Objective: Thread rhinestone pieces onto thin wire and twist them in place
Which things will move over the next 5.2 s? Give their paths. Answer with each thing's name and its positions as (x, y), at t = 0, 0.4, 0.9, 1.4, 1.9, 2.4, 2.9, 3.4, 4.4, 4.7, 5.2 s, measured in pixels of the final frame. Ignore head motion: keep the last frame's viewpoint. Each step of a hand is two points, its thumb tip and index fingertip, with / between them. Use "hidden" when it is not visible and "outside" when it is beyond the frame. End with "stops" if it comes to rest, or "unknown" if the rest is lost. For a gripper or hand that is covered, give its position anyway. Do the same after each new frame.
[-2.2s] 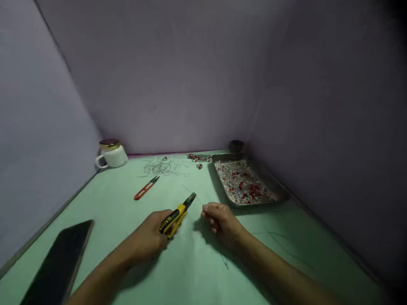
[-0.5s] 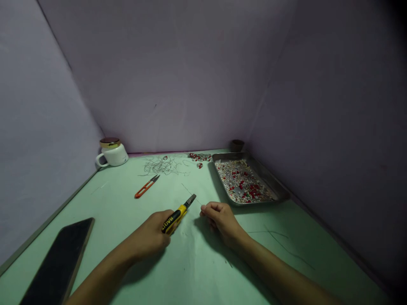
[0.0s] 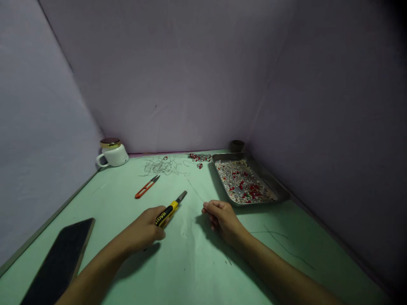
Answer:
yellow and black pliers: (168, 213) (152, 201) (148, 198) (140, 207) stops
thin wire with rhinestone piece: (203, 204) (203, 204) (202, 205) (192, 217) (187, 218) (189, 222) (186, 219) (188, 221) (190, 222) stops
left hand: (161, 234)/(168, 225) (156, 210)/(152, 210) (155, 205)/(148, 200) (172, 211)/(176, 206) (178, 218)/(181, 225) (186, 223)/(188, 230) (187, 218)/(185, 224) (187, 219)/(186, 223) (190, 225)/(194, 235) (191, 226)/(199, 223) (190, 229)/(197, 218)
right hand: (203, 203)/(204, 212) (203, 203)/(204, 213) (202, 204)/(203, 214) (193, 216)/(192, 228) (192, 217)/(189, 225) (191, 221)/(189, 228) (192, 222)/(187, 226) (190, 230)/(192, 228) (191, 226)/(195, 227) (193, 227)/(197, 227) (189, 227)/(193, 220)

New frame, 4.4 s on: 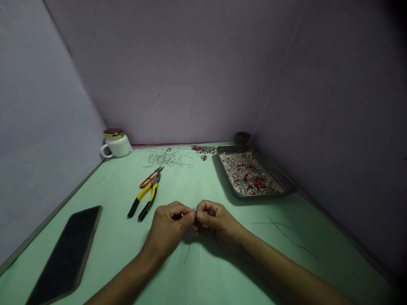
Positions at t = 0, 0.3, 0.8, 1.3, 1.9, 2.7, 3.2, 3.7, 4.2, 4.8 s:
left hand: (196, 214)/(199, 224) (196, 216)/(204, 212) (195, 218)/(202, 208) (189, 217)/(197, 210) (190, 216)/(194, 222) (189, 220)/(190, 227) (194, 217)/(190, 229) (196, 217)/(197, 221) (195, 213)/(197, 219) (195, 213)/(196, 220)
right hand: (197, 215)/(199, 216) (198, 216)/(201, 216) (194, 216)/(198, 210) (197, 208)/(198, 212) (198, 213)/(196, 210) (196, 213)/(196, 214) (198, 208)/(194, 213) (204, 208)/(197, 208) (196, 211)/(191, 207) (201, 215)/(197, 211)

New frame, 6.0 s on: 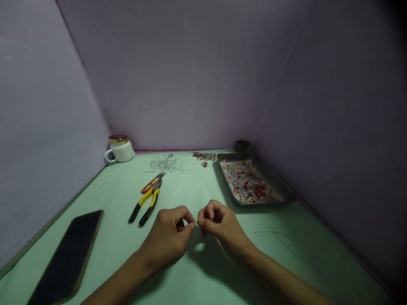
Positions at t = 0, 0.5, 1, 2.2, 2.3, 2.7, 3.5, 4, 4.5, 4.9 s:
left hand: (192, 224)/(193, 231) (191, 224)/(195, 229) (191, 222)/(196, 228) (194, 214)/(194, 220) (195, 215)/(195, 221) (195, 218)/(196, 223) (193, 221)/(199, 227) (197, 221)/(196, 226) (196, 222)/(195, 224) (190, 219)/(192, 226)
right hand: (198, 222)/(213, 219) (199, 223)/(215, 223) (198, 223)/(215, 224) (194, 219)/(197, 221) (195, 219)/(198, 221) (195, 220)/(198, 221) (198, 228)/(197, 231) (199, 212)/(200, 213) (199, 211)/(200, 213) (200, 211)/(196, 213)

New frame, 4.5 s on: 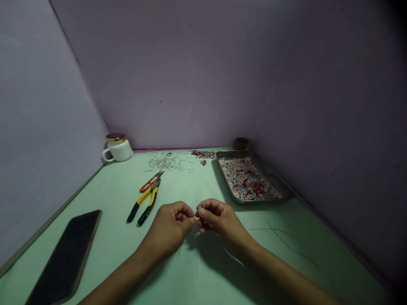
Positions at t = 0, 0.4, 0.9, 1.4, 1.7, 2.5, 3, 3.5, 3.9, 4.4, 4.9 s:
left hand: (195, 221)/(194, 222) (188, 217)/(190, 225) (186, 217)/(189, 226) (185, 218)/(186, 227) (185, 219)/(187, 228) (191, 223)/(197, 225) (189, 214)/(188, 218) (191, 221)/(192, 225) (194, 217)/(192, 223) (193, 216)/(193, 224) (195, 220)/(195, 226)
right hand: (197, 210)/(198, 212) (198, 210)/(194, 211) (201, 209)/(195, 209) (199, 210)/(195, 211) (200, 210)/(197, 209) (193, 218)/(195, 218) (199, 219)/(196, 222) (193, 222)/(192, 220) (194, 217)/(194, 217) (195, 215)/(195, 215) (196, 213)/(197, 219)

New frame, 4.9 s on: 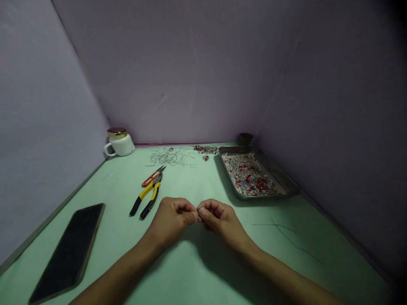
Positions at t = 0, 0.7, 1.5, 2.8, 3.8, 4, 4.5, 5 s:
left hand: (198, 215)/(198, 221) (199, 215)/(199, 219) (201, 213)/(203, 220) (199, 223)/(199, 226) (199, 218)/(201, 220) stops
right hand: (198, 208)/(199, 214) (199, 208)/(199, 213) (202, 208)/(199, 207) (201, 219)/(204, 223) (201, 216)/(202, 216) (201, 215)/(202, 215) (203, 214)/(202, 211) (202, 216)/(199, 212)

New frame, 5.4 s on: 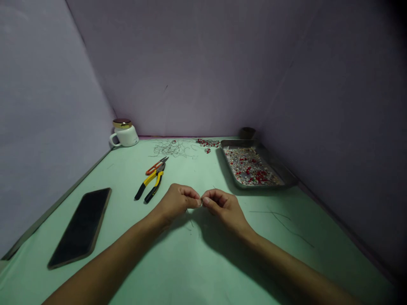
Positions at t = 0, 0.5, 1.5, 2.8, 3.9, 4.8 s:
yellow and black pliers: (151, 181) (151, 181) (151, 181) (159, 177) (190, 193) (189, 206)
thin wire with rhinestone piece: (202, 202) (204, 199) (203, 199) (208, 191) (210, 183) (212, 175)
left hand: (199, 203)/(201, 205) (202, 201)/(203, 203) (204, 199)/(204, 203) (160, 184)/(159, 175) (174, 220)/(203, 194) (187, 231)/(198, 215)
right hand: (202, 198)/(203, 201) (204, 196)/(205, 200) (203, 195)/(203, 199) (212, 187)/(210, 189) (212, 180)/(211, 184) (219, 177)/(214, 178)

